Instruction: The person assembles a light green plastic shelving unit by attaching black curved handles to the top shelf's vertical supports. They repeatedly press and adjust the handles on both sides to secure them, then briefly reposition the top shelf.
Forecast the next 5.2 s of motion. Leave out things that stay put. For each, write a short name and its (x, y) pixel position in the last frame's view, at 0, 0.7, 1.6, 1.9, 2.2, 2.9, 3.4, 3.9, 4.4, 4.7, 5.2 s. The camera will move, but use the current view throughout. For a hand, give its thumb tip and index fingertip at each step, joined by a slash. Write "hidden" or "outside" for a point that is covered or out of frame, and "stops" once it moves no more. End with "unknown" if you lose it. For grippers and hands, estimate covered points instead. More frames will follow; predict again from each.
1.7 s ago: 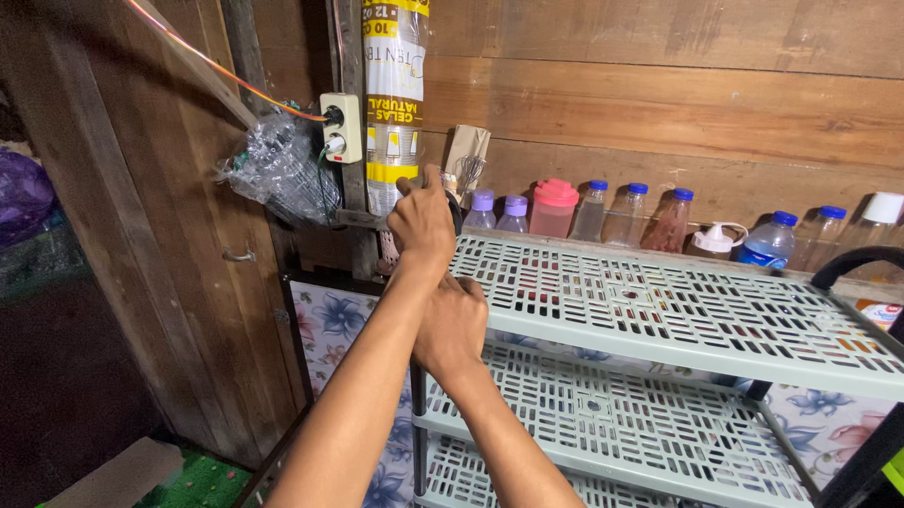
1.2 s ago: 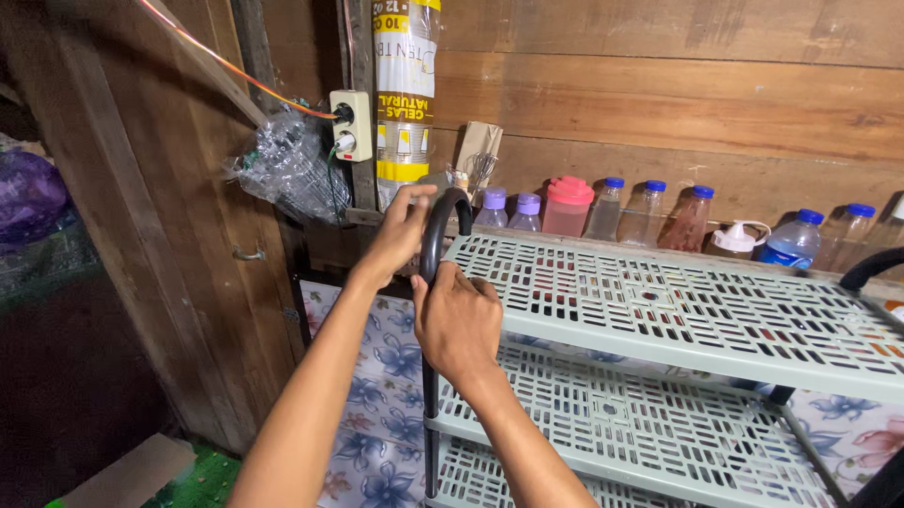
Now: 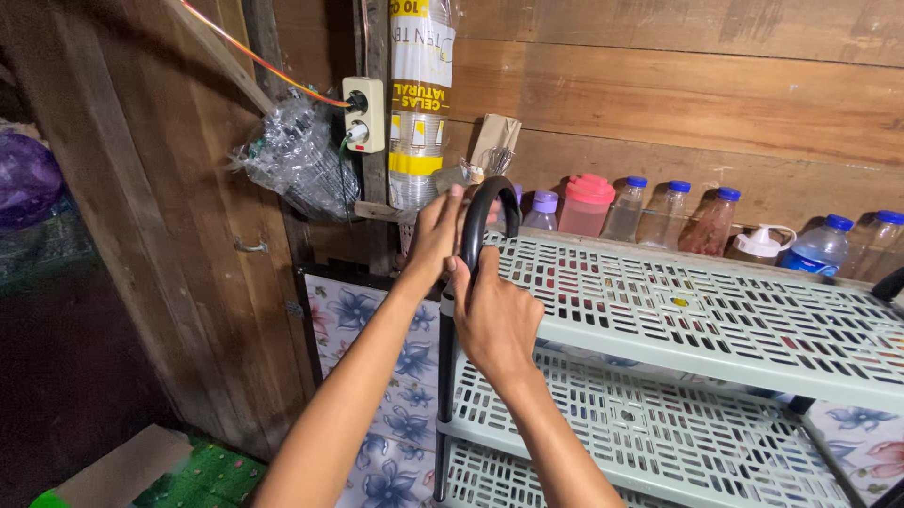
black curved plastic handle: (486, 196) (479, 203) (289, 292) (292, 361) (316, 418) (340, 470) (323, 434) (339, 437) stops
left hand: (463, 196)/(481, 195) (451, 283)/(439, 249) (282, 408)/(282, 378) (291, 450)/(290, 432) (322, 498)/(316, 485) outside (328, 473)/(318, 469) (336, 493)/(326, 487) (390, 481)/(389, 463) (443, 422)/(438, 373) (473, 344)/(494, 313)
right hand: (454, 263)/(483, 268) (442, 305)/(464, 280) (362, 313)/(372, 266) (346, 361)/(351, 330) (362, 415)/(364, 390) (378, 464)/(379, 443) (362, 436)/(362, 414) (352, 467)/(356, 441) (382, 480)/(382, 456) (440, 459)/(440, 395) (616, 402)/(625, 344)

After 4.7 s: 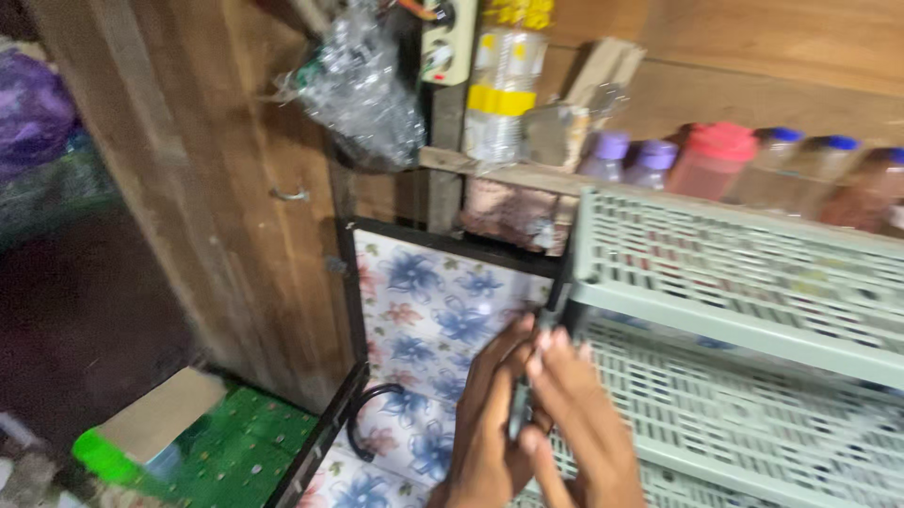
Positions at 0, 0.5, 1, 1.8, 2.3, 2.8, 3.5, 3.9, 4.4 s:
left hand: (540, 395)/(525, 346) (557, 317)/(585, 285) (529, 301)/(550, 274) (775, 381)/(767, 317) outside outside outside outside outside
right hand: (534, 431)/(539, 369) (713, 375)/(731, 318) outside outside outside outside outside outside outside

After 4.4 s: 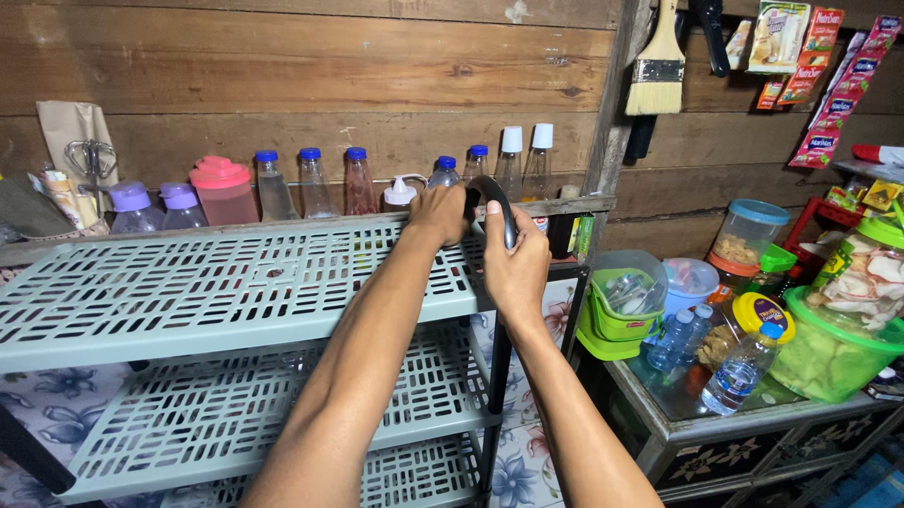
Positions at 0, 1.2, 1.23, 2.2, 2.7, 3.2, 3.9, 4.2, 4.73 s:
black curved plastic handle: (490, 188) (491, 183) (491, 183) (436, 193) (419, 203) (412, 224) (470, 269) (541, 301) (611, 320)
left hand: (467, 222)/(458, 202) (452, 212)/(451, 188) (452, 212)/(449, 189) (375, 223)/(377, 210) (350, 250)/(356, 224) (392, 324)/(374, 238) (515, 408)/(503, 354) (608, 465)/(606, 395) (654, 422)/(663, 302)
right hand: (494, 203)/(493, 206) (490, 223)/(496, 223) (490, 223)/(497, 223) (485, 234)/(486, 226) (490, 235)/(486, 230) (495, 236)/(485, 226) (497, 238)/(493, 225) (494, 238)/(489, 240) (522, 257)/(525, 253)

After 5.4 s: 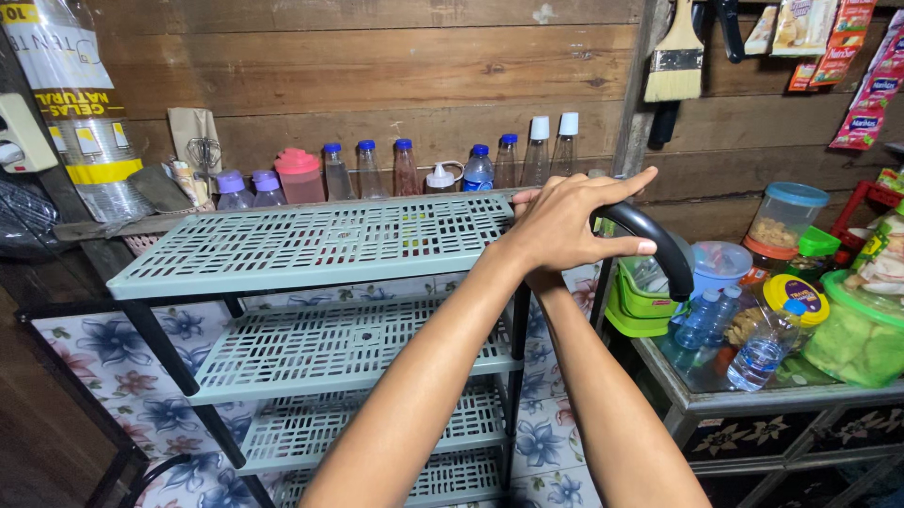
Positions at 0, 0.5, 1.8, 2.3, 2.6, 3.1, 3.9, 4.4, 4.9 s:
black curved plastic handle: (640, 223) (636, 214) (620, 179) (595, 167) (578, 166) (545, 167) (526, 171) (523, 165) (508, 165)
left hand: (646, 256)/(652, 171) (623, 229)/(622, 183) (616, 193)/(586, 183) (599, 175)/(587, 146) (588, 166)/(585, 136) (558, 162)/(565, 157) (512, 153)/(530, 151) (500, 174)/(516, 147) (471, 173)/(486, 152)
right hand: (516, 197)/(523, 191) (522, 212)/(527, 199) (509, 214)/(527, 198) (511, 216)/(541, 197) (514, 217)/(542, 200) (512, 219)/(534, 198) (508, 213)/(516, 203) (506, 212)/(514, 205) (507, 216)/(510, 210)

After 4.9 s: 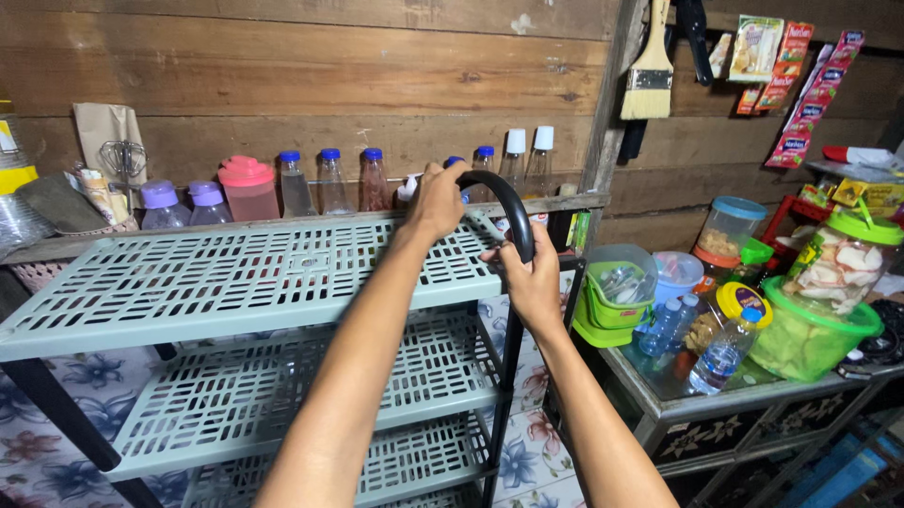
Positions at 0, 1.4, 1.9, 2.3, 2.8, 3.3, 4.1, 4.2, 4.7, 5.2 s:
black curved plastic handle: (499, 186) (456, 223) (526, 280) (610, 286) (619, 276) (628, 266) (631, 259) (635, 256) (650, 247) (648, 237)
left hand: (453, 192)/(470, 170) (423, 287)/(436, 236) (526, 372)/(569, 307) (623, 349)/(653, 276) (602, 290)/(615, 236) (610, 283)/(621, 237) (609, 272)/(613, 234) (612, 270)/(609, 237) (629, 256)/(617, 233) (630, 250)/(614, 229)
right hand: (504, 243)/(506, 236) (504, 251)/(497, 240) (506, 251)/(502, 246) (582, 286)/(558, 231) (536, 242)/(523, 210) (503, 252)/(521, 220) (505, 254)/(518, 231) (505, 254)/(517, 232) (504, 256)/(513, 235) (508, 252)/(511, 237)

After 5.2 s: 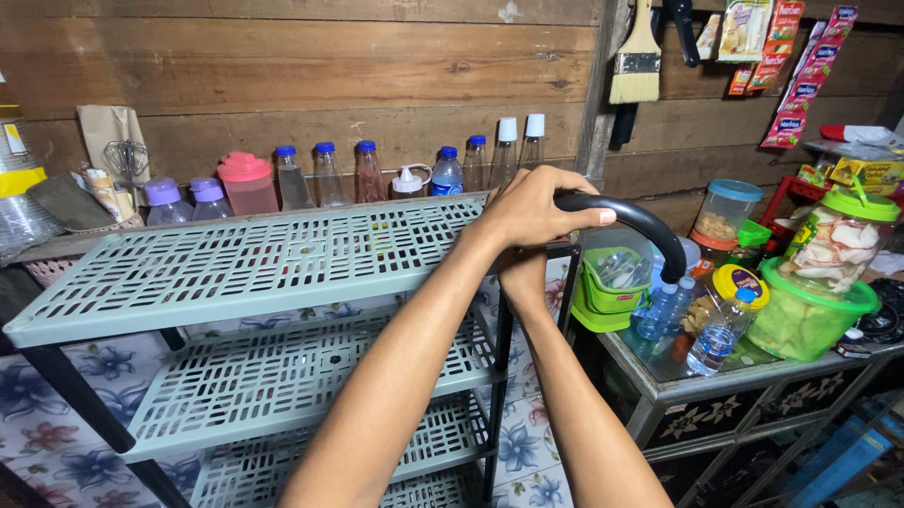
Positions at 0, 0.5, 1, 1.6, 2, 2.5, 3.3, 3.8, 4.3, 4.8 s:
black curved plastic handle: (631, 213) (632, 207) (623, 197) (601, 184) (595, 183) (595, 177) (570, 168) (546, 168) stops
left hand: (610, 224)/(597, 207) (617, 218)/(595, 208) (616, 207)/(590, 205) (605, 193)/(576, 196) (602, 191)/(576, 199) (592, 184)/(578, 204) (574, 175)/(556, 194) (554, 173)/(536, 186) (550, 167)/(528, 181) (555, 169)/(555, 136)
right hand: (501, 235)/(504, 220) (492, 237)/(508, 207) (492, 240)/(502, 220) (496, 240)/(496, 230) (492, 241)/(494, 234) (498, 239)/(498, 245) (496, 239)/(496, 240) (501, 243)/(505, 246) (499, 241)/(503, 247) (491, 228)/(500, 222)

